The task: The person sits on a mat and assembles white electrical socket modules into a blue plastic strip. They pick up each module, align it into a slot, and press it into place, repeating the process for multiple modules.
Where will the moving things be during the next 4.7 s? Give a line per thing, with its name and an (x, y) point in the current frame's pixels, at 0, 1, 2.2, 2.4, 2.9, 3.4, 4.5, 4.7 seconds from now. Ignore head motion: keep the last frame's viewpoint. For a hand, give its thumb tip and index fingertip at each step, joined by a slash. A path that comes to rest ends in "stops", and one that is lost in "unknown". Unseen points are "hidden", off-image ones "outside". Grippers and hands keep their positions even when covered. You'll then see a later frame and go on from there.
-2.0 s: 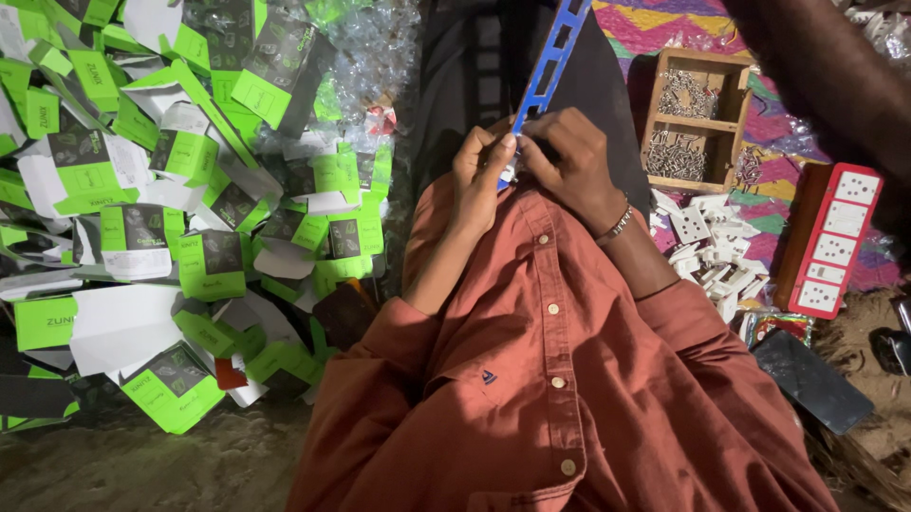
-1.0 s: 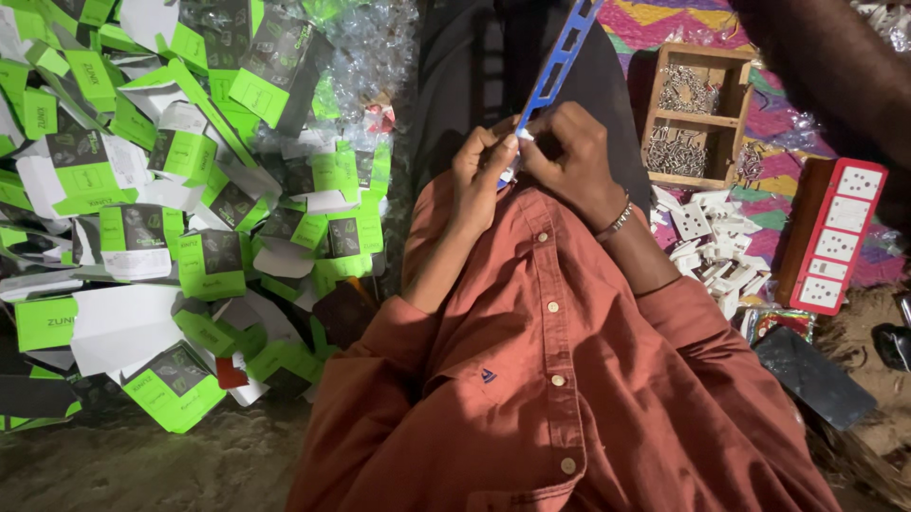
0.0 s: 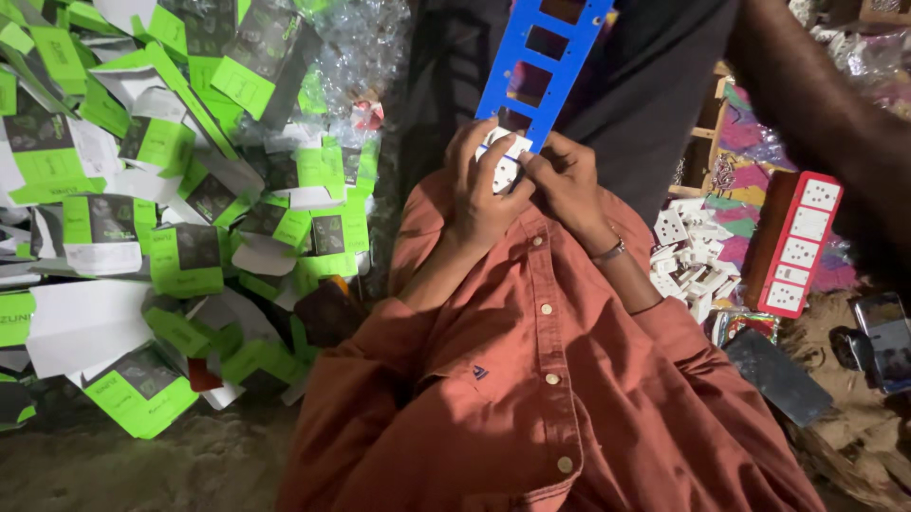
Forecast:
blue plastic slotted strip: (544, 54) (543, 89) (523, 96) (521, 91) (484, 89) (486, 87) (478, 80) (474, 83)
white socket module: (504, 155) (504, 164) (494, 163) (498, 161) (473, 160) (470, 168) stops
left hand: (524, 168)/(507, 137) (520, 164)/(501, 140) (506, 160)/(487, 130) (520, 164)/(491, 120) (503, 167)/(469, 123) (499, 171)/(477, 146) (490, 167)/(470, 139) (488, 170)/(467, 142)
right hand: (526, 155)/(516, 143) (551, 151)/(525, 148) (518, 160)/(510, 147) (520, 159)/(510, 147) (562, 179)/(555, 167) (603, 220)/(609, 218) (520, 210)/(516, 195) (537, 207)/(531, 198)

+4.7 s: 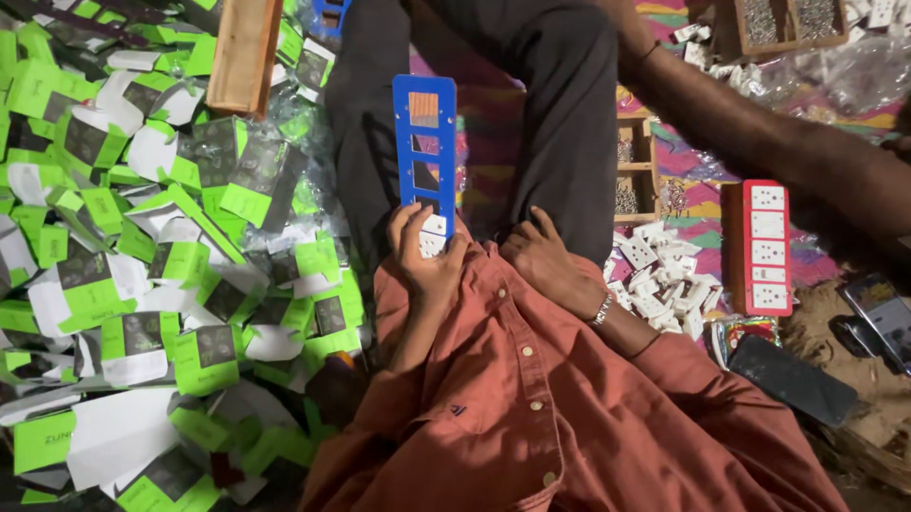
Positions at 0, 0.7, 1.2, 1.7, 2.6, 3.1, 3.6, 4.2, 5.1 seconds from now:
blue plastic slotted strip: (426, 164) (430, 172) (452, 171) (462, 182) (507, 203) (527, 200) (514, 212) (506, 212) (516, 214)
white socket module: (431, 235) (435, 234) (447, 239) (455, 236) (466, 245) (480, 242) (459, 237) (452, 234) (463, 234)
left hand: (454, 231)/(429, 211) (458, 230)/(432, 211) (464, 234)/(442, 209) (474, 236)/(458, 208) (494, 269)/(452, 203) (505, 252)/(483, 201) (477, 234)/(470, 211) (469, 231)/(466, 211) (483, 232)/(475, 208)
right hand: (513, 256)/(507, 250) (501, 274)/(491, 259) (521, 262)/(517, 258) (711, 244)/(718, 238) (625, 220)/(635, 210) (622, 191)/(618, 187) (609, 269)/(613, 256) (617, 339)/(620, 311) (637, 312)/(642, 290)

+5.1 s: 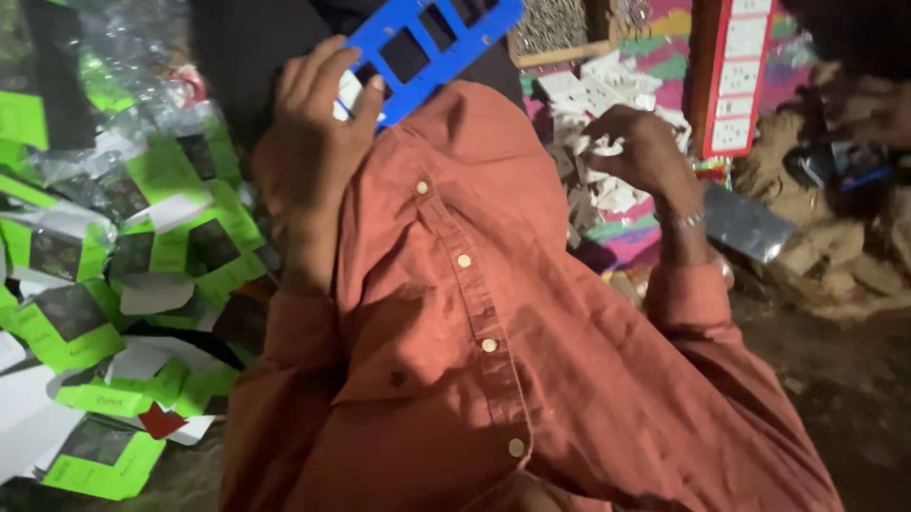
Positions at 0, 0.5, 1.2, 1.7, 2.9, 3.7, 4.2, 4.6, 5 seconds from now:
blue plastic slotted strip: (416, 50) (425, 24) (427, 37) (420, 45) (427, 30) (414, 23) (414, 17) (403, 9) (401, 18)
white socket module: (346, 94) (369, 100) (358, 94) (360, 97) (360, 83) (357, 97) (355, 95) (352, 88) (346, 97)
white switch module: (605, 145) (414, 66) (388, 77) (380, 82) (381, 70) (378, 77) (372, 71) (371, 65) (365, 79)
left hand: (375, 85)/(353, 49) (421, 111)/(380, 37) (397, 101)/(352, 23) (405, 109)/(371, 48) (408, 109)/(366, 36) (395, 104)/(349, 54) (388, 104)/(341, 53) (379, 91)/(336, 50) (388, 102)/(334, 43)
right hand: (583, 158)/(589, 131) (440, 98)/(415, 65) (423, 100)/(430, 91) (570, 6)/(569, 7) outside (442, 76)/(439, 68) (408, 109)/(411, 100) (476, 0)/outside outside

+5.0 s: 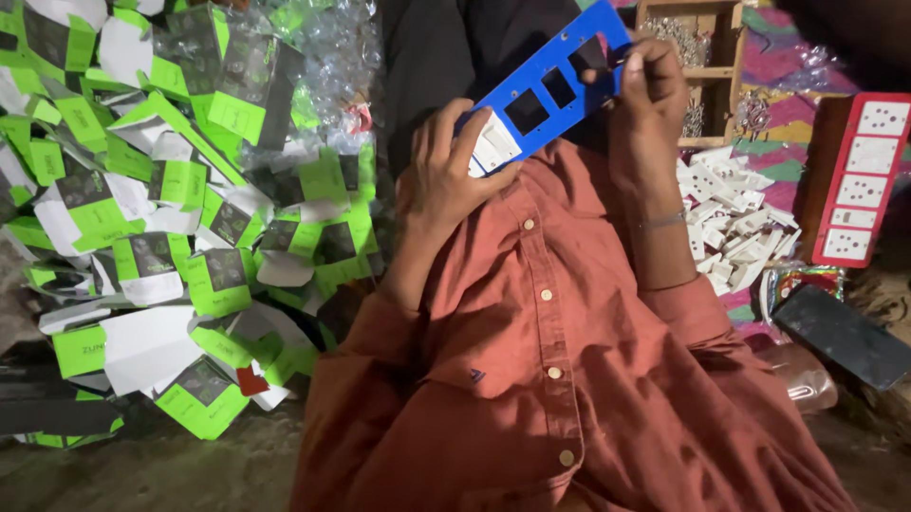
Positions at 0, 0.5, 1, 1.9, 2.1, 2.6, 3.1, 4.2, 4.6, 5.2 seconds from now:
blue plastic slotted strip: (541, 97) (542, 109) (541, 110) (556, 121) (562, 117) (560, 118) (550, 128) (546, 133) (555, 130) (564, 131)
white socket module: (481, 149) (478, 162) (475, 164) (486, 160) (492, 160) (494, 164) (486, 171) (486, 172) (487, 178) (501, 172)
white switch module: (500, 138) (496, 153) (495, 155) (510, 147) (511, 146) (512, 150) (506, 163) (505, 163) (504, 167) (517, 160)
left hand: (512, 159)/(485, 108) (500, 171)/(485, 128) (497, 173)/(485, 129) (515, 169)/(493, 124) (518, 171)/(498, 132) (519, 173)/(502, 133) (514, 170)/(498, 139) (513, 174)/(495, 141) (515, 179)/(503, 145) (523, 174)/(505, 145)
right hand: (631, 59)/(628, 61) (633, 95)/(631, 90) (630, 98)/(627, 98) (603, 119)/(609, 112) (533, 157)/(530, 140) (526, 152)/(525, 139) (509, 156)/(510, 114) (504, 159)/(503, 118) (511, 161)/(513, 121) (531, 162)/(532, 118)

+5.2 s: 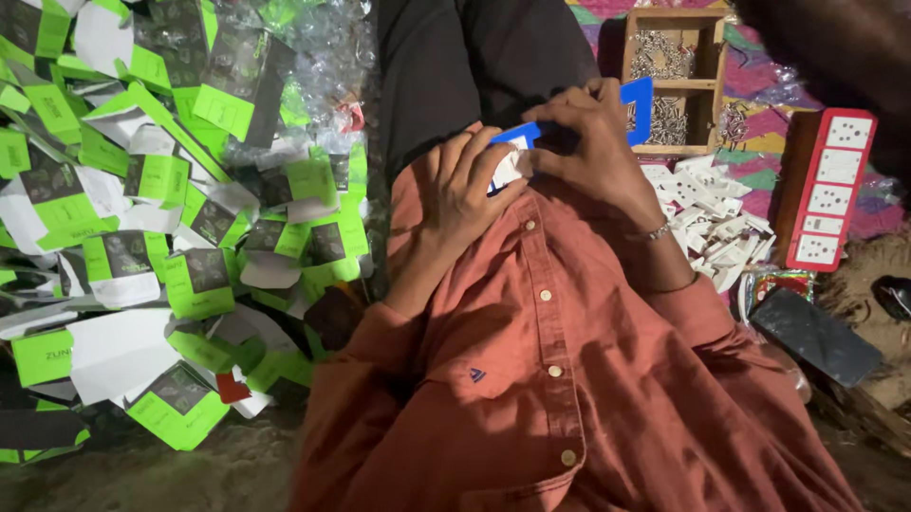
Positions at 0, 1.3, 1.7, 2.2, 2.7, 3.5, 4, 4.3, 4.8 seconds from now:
blue plastic slotted strip: (562, 134) (568, 143) (572, 156) (571, 156) (489, 40) (511, 46) stops
white socket module: (500, 172) (504, 166) (511, 169) (513, 164) (502, 134) (512, 136) stops
white switch module: (515, 161) (525, 157) (532, 165) (531, 162) (499, 91) (511, 93) stops
left hand: (521, 176)/(505, 146) (533, 184)/(520, 136) (532, 200)/(535, 142) (525, 199)/(527, 142) (472, 101)/(512, 74) (487, 92)/(532, 92) stops
right hand: (529, 163)/(531, 120) (645, 98)/(633, 83) (733, 79)/(713, 84) (639, 51)/(658, 51) (631, 29)/(641, 27) (657, 17)/(660, 18) (541, 93)/(541, 93) (541, 91)/(541, 91) (537, 101)/(540, 89)

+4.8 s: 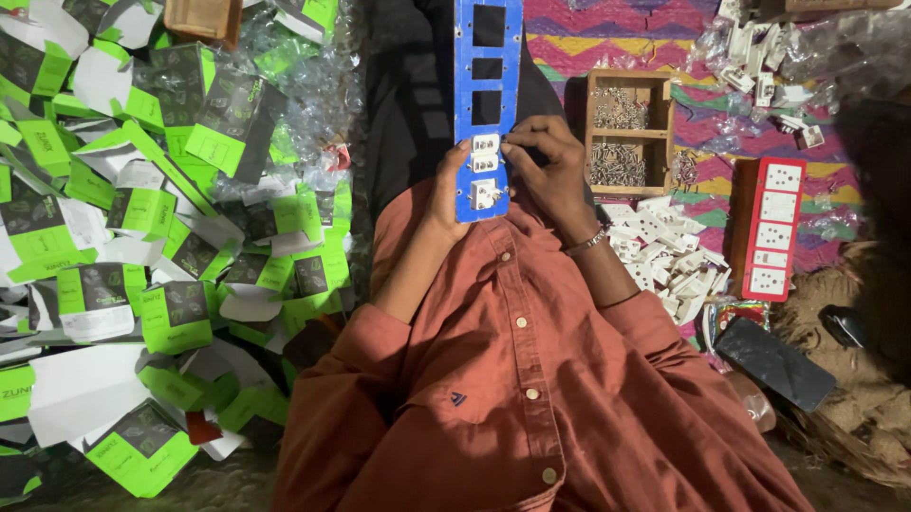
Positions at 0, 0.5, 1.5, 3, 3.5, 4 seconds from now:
left hand: (463, 141)/(497, 144) (464, 142)/(497, 143) (445, 134)/(487, 132) (450, 139)/(497, 143) (441, 133)/(499, 139) (448, 137)/(496, 138)
right hand: (506, 149)/(509, 138) (505, 150)/(508, 138) (516, 158)/(509, 137) (535, 160)/(498, 137) (547, 157)/(504, 144) (542, 156)/(500, 140)

